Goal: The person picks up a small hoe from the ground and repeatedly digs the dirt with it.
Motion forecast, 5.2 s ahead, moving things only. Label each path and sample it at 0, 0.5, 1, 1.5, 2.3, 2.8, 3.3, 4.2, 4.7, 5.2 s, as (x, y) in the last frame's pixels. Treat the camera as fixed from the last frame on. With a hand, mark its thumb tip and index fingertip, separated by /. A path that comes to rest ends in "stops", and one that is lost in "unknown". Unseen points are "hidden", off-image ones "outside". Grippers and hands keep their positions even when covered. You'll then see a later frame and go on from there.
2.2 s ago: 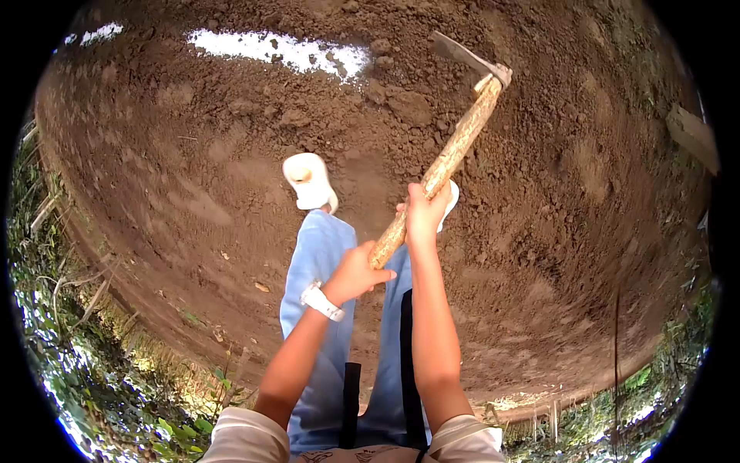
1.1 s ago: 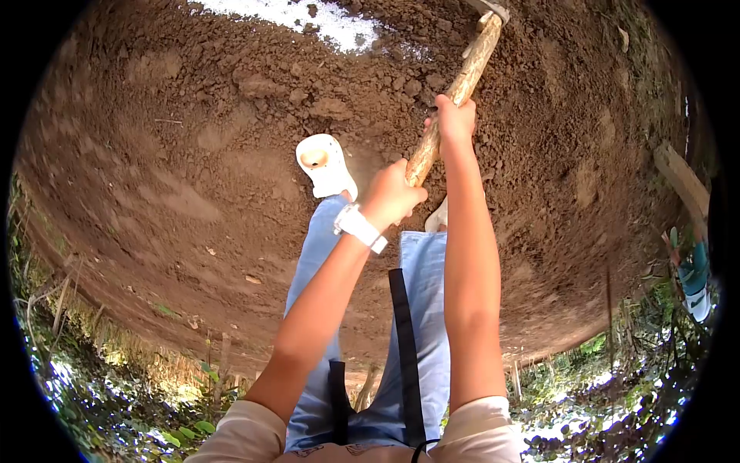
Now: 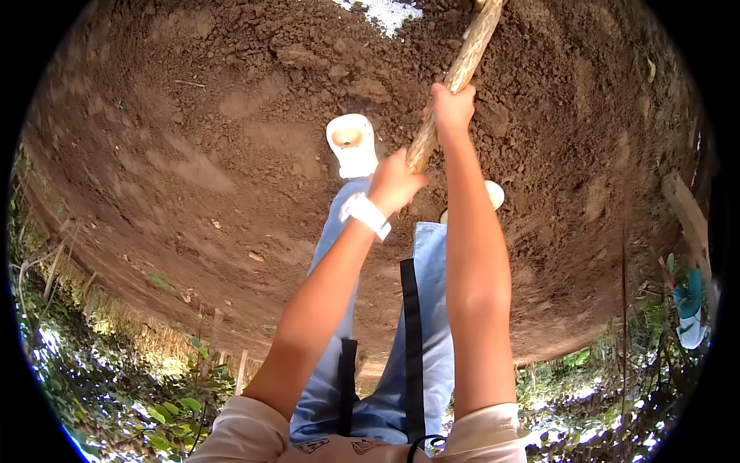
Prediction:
small hoe with wooden handle: (460, 72) (427, 118) (379, 27) outside (435, 13) (392, 159) (402, 228) (471, 21) (535, 163) (502, 161)
left hand: (424, 177)/(415, 168) (391, 251)/(389, 236) (372, 168)/(367, 159) (303, 144)/(294, 137) (271, 54)/(280, 49) (261, 142)/(267, 136) (364, 184)/(370, 182) unknown
right hand: (435, 86)/(452, 88) (399, 161)/(418, 156) (360, 66)/(386, 56) (242, 61)/(253, 53) (378, 25)/(379, 32) (339, 137)/(333, 144) (384, 188)/(376, 190) outside (514, 137)/(503, 147) (464, 150)/(472, 169)

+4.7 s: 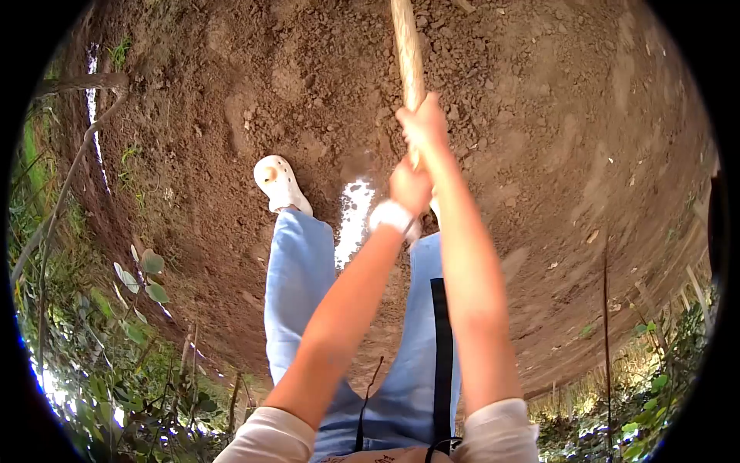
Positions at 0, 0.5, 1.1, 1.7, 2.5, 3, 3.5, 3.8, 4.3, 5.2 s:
small hoe with wooden handle: (412, 67) (432, 97) (464, 166) (435, 189) (438, 66) (416, 168) (328, 137) (343, 101) (461, 156) (406, 238)
left hand: (439, 161)/(427, 161) (469, 175)/(468, 183) (484, 274)/(475, 271) (428, 293)/(419, 287) (461, 159)/(452, 162) (428, 302)/(417, 290) (401, 224)/(404, 222) (421, 150)/(429, 150) (549, 244)/(550, 250) (362, 319)/(360, 313)
right hand: (401, 113)/(418, 105) (435, 150)/(455, 118) (457, 245)/(480, 211) (410, 265)/(435, 241) (431, 127)/(453, 99) (403, 271)/(429, 236) (372, 212)/(368, 165) (381, 147)/(379, 113) (512, 233)/(507, 183) (366, 280)/(398, 266)

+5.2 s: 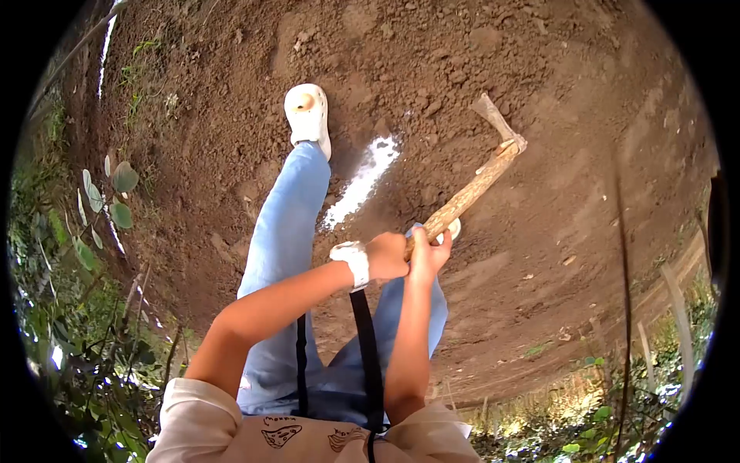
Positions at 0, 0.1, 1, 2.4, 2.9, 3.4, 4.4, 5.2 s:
small hoe with wooden handle: (468, 193) (474, 207) (383, 201) (421, 209) (441, 228) (385, 219) (446, 171) (452, 143)
left hand: (403, 269)/(398, 263) (408, 265)/(404, 262) (338, 281)/(336, 269) (455, 289)/(455, 284) (364, 287)/(363, 273) (318, 271)/(313, 255) (422, 247)/(410, 236) (421, 217)/(402, 201)
right hand: (417, 227)/(442, 223) (426, 229)/(447, 226) (333, 242)/(352, 238) (429, 251)/(443, 249) (389, 250)/(393, 254) (330, 224)/(335, 230) (414, 203)/(427, 207) (412, 171)/(421, 178)

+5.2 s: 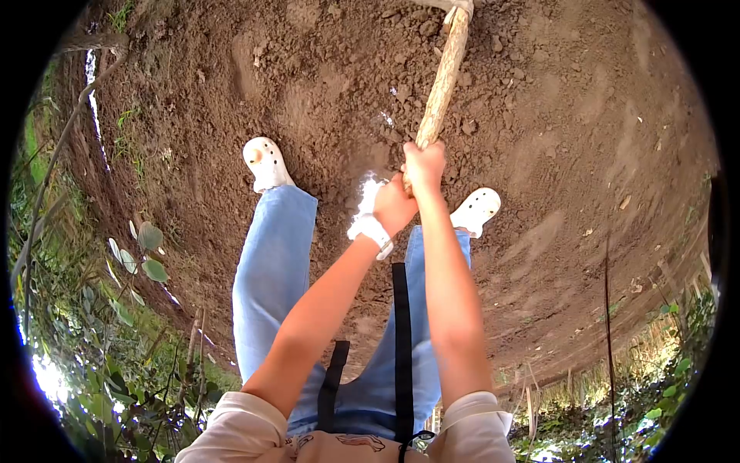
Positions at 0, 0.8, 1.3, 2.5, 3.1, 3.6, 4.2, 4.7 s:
small hoe with wooden handle: (441, 95) (391, 208) (409, 179) (410, 199) (417, 170) (405, 203) (399, 212) (404, 187)
left hand: (431, 193)/(407, 181) (374, 306)/(364, 295) (395, 295)/(384, 281) (390, 302)/(379, 293) (401, 268)/(390, 259) (389, 303)/(378, 292) (379, 303)/(367, 289) (383, 279)/(374, 272)
right hand: (407, 143)/(422, 148) (361, 269)/(375, 269) (380, 254)/(395, 253) (374, 267)/(386, 268) (387, 227)/(401, 228) (375, 265)/(388, 265) (367, 269)/(379, 268) (373, 237)/(383, 235)

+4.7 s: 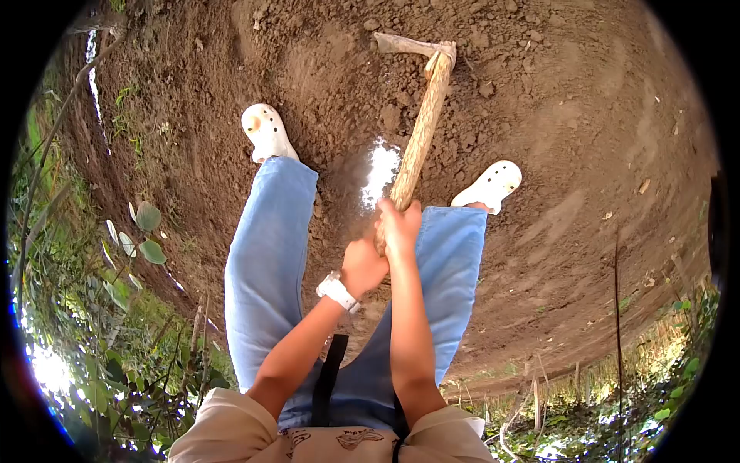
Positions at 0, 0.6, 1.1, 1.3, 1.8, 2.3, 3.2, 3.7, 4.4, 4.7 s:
small hoe with wooden handle: (419, 141) (451, 184) (583, 209) (629, 215) (560, 194) (505, 184) (526, 177) (565, 180) (522, 186) (532, 182)
left hand: (394, 249)/(383, 241) (405, 320)/(405, 310) (486, 295)/(483, 281) (530, 272)/(530, 262) (506, 232)/(501, 215) (429, 285)/(420, 273) (448, 257)/(434, 242) (498, 214)/(495, 200) (436, 274)/(421, 261) (449, 247)/(441, 231)
right hand: (382, 199)/(394, 198) (414, 244)/(415, 238) (580, 215)/(571, 204) (631, 221)/(620, 210) (550, 187)/(544, 187) (487, 200)/(485, 201) (507, 180)/(503, 182) (550, 174)/(546, 176) (495, 189)/(498, 190) (510, 176)/(512, 179)

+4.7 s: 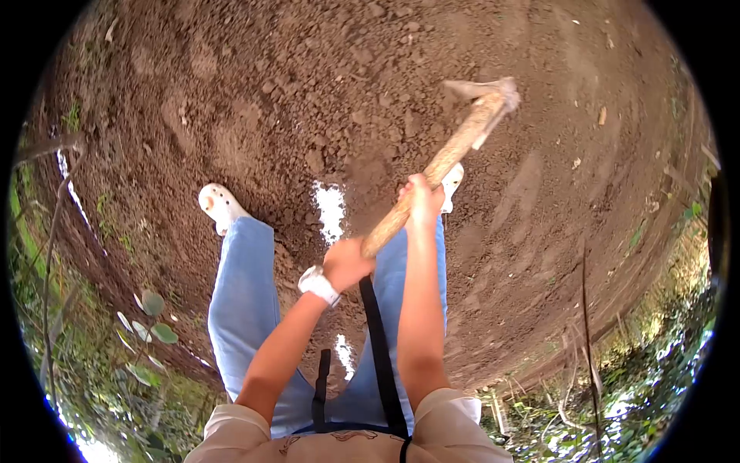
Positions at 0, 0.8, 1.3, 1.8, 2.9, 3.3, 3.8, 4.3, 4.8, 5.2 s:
small hoe with wooden handle: (437, 170) (336, 186) (241, 174) (228, 212) (256, 122) (314, 97) (384, 123) (392, 163) (338, 89) (273, 142)
left hand: (373, 261)/(365, 249) (261, 233)/(258, 223) (161, 226)/(160, 214) (189, 317)/(181, 300) (353, 176)/(365, 188) (395, 170)/(407, 190) (457, 245)/(435, 242) (347, 286)/(338, 267) (273, 167)/(270, 149) (209, 234)/(205, 218)
right hand: (413, 174)/(420, 176) (335, 178)/(355, 179) (238, 165)/(265, 169) (203, 239)/(239, 216) (268, 140)/(252, 111) (328, 127)/(317, 87) (391, 170)/(393, 126) (366, 195)/(402, 171) (338, 86)/(382, 87) (258, 149)/(300, 142)

